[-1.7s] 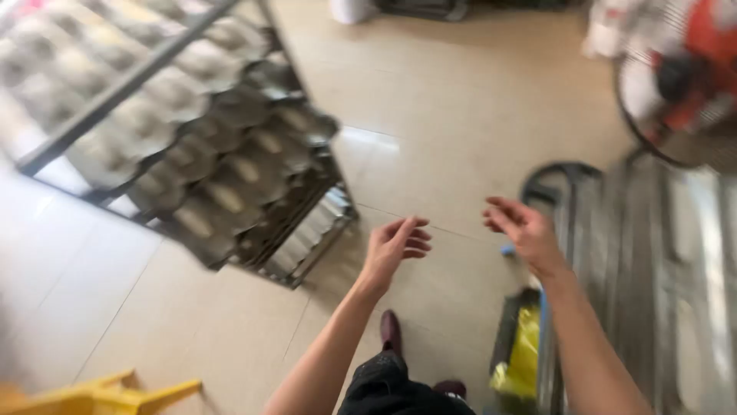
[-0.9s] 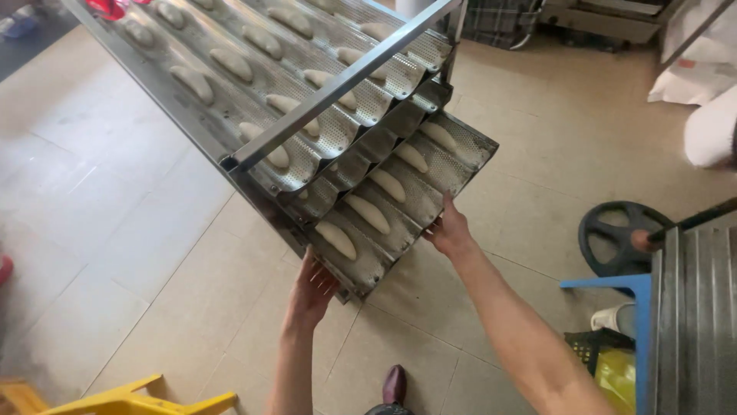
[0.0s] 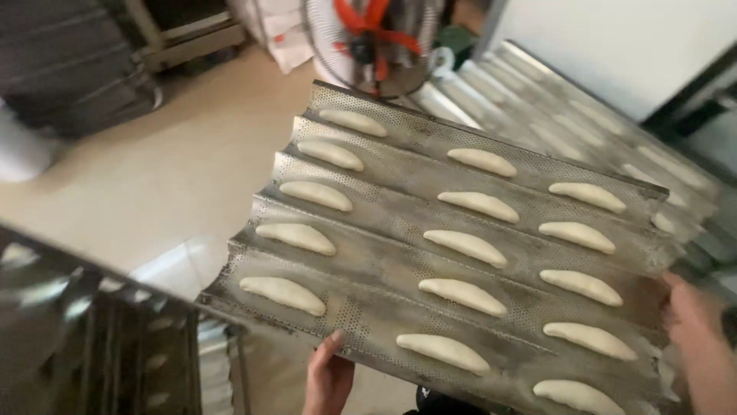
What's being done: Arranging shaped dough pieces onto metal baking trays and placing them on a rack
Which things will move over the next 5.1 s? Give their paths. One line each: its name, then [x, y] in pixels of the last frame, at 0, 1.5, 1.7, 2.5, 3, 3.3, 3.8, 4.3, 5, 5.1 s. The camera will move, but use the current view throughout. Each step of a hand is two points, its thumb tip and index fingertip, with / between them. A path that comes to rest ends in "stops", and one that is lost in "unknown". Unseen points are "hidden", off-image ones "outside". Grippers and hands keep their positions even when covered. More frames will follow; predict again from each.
perforated metal baguette tray: [461, 254] [449, 244] stops
shaped dough piece: [354, 121] [354, 121] [324, 110] [348, 94] [352, 121] [346, 116] stops
shaped dough piece: [330, 154] [330, 154] [330, 154] [330, 154] [330, 154] [330, 154] [322, 149] [324, 140] [330, 151] [330, 151]
shaped dough piece: [316, 195] [316, 195] [316, 195] [316, 195] [316, 195] [316, 195] [316, 195] [316, 195] [292, 185] [287, 185]
left hand: [338, 335]/[343, 310] [288, 147]/[292, 159] [287, 87]/[289, 93] [329, 60]/[333, 67] [318, 107]/[302, 101] [311, 91]/[301, 84] [306, 122]/[305, 126] [290, 110]/[295, 105] [270, 129]/[273, 127] [272, 143]/[275, 143]
right hand: [664, 272]/[673, 291] [427, 154]/[430, 150] [320, 104]/[320, 94] [345, 80]/[353, 76] [373, 112]/[378, 107] [337, 117]/[338, 107] [309, 142]/[316, 126] [327, 140]/[333, 128] [269, 172]/[270, 164] [263, 179]/[269, 169]

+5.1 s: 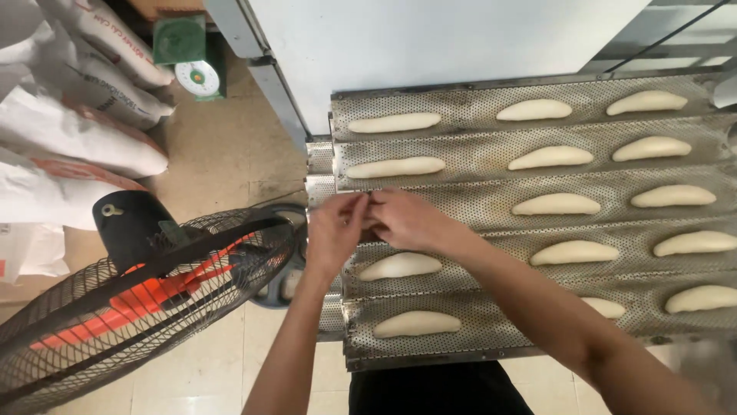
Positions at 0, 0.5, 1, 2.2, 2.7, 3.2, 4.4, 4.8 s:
shaped dough piece: [374, 221] [392, 210] [403, 215] stops
shaped dough piece: [401, 266] [401, 266] [401, 266] [398, 265] [413, 272] [419, 271] [421, 265] [421, 265]
left hand: [370, 199]/[367, 195] [389, 216]/[384, 202] [367, 220]/[359, 212] [406, 279]/[395, 255] [381, 279]/[378, 264] [379, 280]/[371, 270] [405, 349]/[401, 327] [391, 339]/[374, 324]
right hand: [370, 236]/[368, 221] [407, 223]/[402, 202] [445, 218]/[443, 205] [420, 290]/[416, 260] [453, 285]/[450, 266] [463, 284]/[457, 266] [452, 347]/[448, 323] [464, 337]/[462, 320]

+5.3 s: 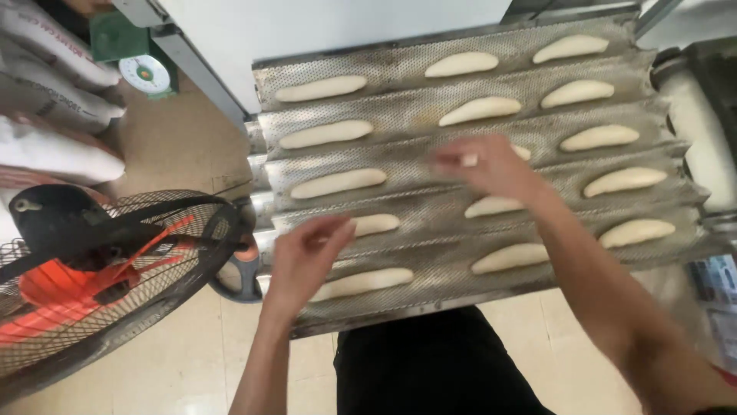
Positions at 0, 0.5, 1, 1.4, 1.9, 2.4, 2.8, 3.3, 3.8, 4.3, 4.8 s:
shaped dough piece: [462, 65] [447, 64] [484, 25] [463, 67] stops
shaped dough piece: [479, 110] [479, 110] [479, 110] [479, 110] [464, 112] [494, 92] [488, 102] [472, 110] stops
shaped dough piece: [512, 154] [512, 154] [512, 154] [512, 154] [512, 154] [512, 154] [512, 154] [512, 154] [498, 153] [492, 148] [482, 156]
left hand: [359, 228]/[351, 220] [459, 28]/[453, 50] outside/[483, 2] [435, 67]/[429, 63] [475, 76]/[469, 76] [527, 73]/[497, 74] [485, 88]/[461, 97] [467, 102]/[462, 110] [516, 138]/[499, 138] [493, 135]/[478, 135] [480, 150]/[454, 160]
right hand: [434, 170]/[427, 156] [461, 69]/[456, 55] [522, 18]/[507, 3] [516, 50]/[512, 41] [477, 115]/[471, 112] [523, 97]/[512, 82] [535, 91]/[527, 79] [507, 136]/[497, 126] [526, 159]/[516, 138] [545, 142]/[535, 127] [532, 176]/[519, 167]

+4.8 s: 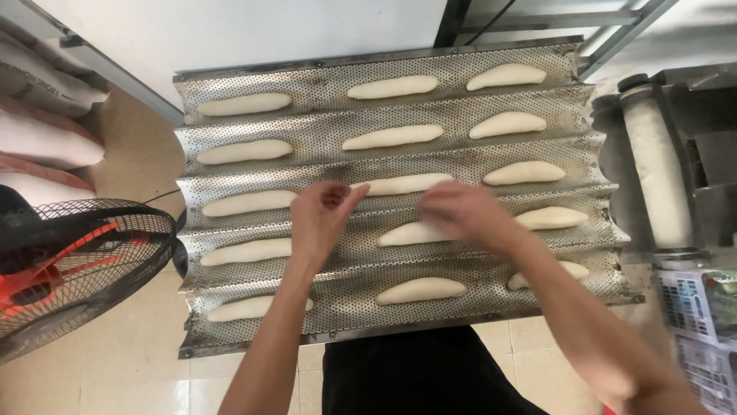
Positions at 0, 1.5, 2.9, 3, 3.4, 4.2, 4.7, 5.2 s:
shaped dough piece: [507, 76] [507, 76] [507, 76] [507, 76] [507, 76] [527, 69] [551, 59] [538, 68]
left hand: [369, 191]/[350, 196] [381, 243]/[354, 242] [388, 315]/[363, 302] [389, 318]/[361, 303] [439, 240]/[425, 234] [551, 57]/[529, 54] [545, 56]/[530, 49] [502, 76]/[494, 67]
right hand: [424, 220]/[414, 208] [451, 256]/[447, 244] [461, 306]/[457, 292] [462, 308]/[456, 290] [514, 189]/[508, 176] [548, 78]/[542, 60] [586, 57]/[580, 41] [578, 68]/[571, 56]

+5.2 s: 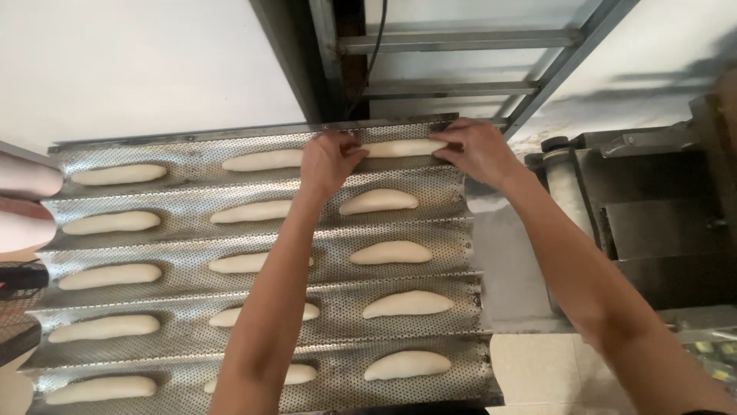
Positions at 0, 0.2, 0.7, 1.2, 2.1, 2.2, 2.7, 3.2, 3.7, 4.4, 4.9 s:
shaped dough piece: [379, 202] [379, 202] [385, 198] [405, 193] [401, 197] stops
shaped dough piece: [390, 252] [390, 252] [390, 252] [390, 252] [390, 252] [367, 255] [394, 250] [405, 249] stops
left hand: [366, 154]/[360, 144] [360, 152]/[352, 138] [387, 198]/[378, 189] [390, 193]/[386, 182] [360, 227]/[355, 217] [360, 244]/[359, 237] [406, 272]/[389, 252] [375, 264]/[364, 256] [369, 269]/[353, 254] [425, 338]/[409, 312] [396, 336]/[386, 308]
right hand: [432, 153]/[426, 140] [384, 196]/[378, 181] [388, 220]/[387, 193] [426, 204]/[423, 187] [395, 253]/[390, 241] [370, 274]/[366, 263] [399, 275]/[397, 254] [450, 258]/[446, 247] [444, 285]/[438, 265] [427, 336]/[424, 310] [458, 326]/[456, 307]

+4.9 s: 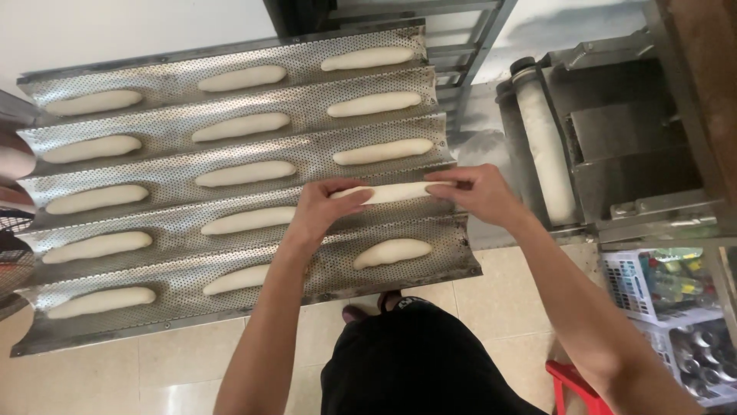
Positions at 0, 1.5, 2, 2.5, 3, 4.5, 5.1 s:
left hand: [374, 194]/[365, 184] [394, 265]/[388, 244] [373, 264]/[374, 248] [362, 265]/[354, 259] [355, 273]/[348, 260] [13, 332]/[36, 315] outside/[18, 364]
right hand: [432, 192]/[430, 179] [414, 270]/[406, 240] [435, 263]/[435, 244] [442, 259]/[437, 247] [450, 261]/[445, 244] [95, 236]/[90, 235] [93, 236]/[92, 233]

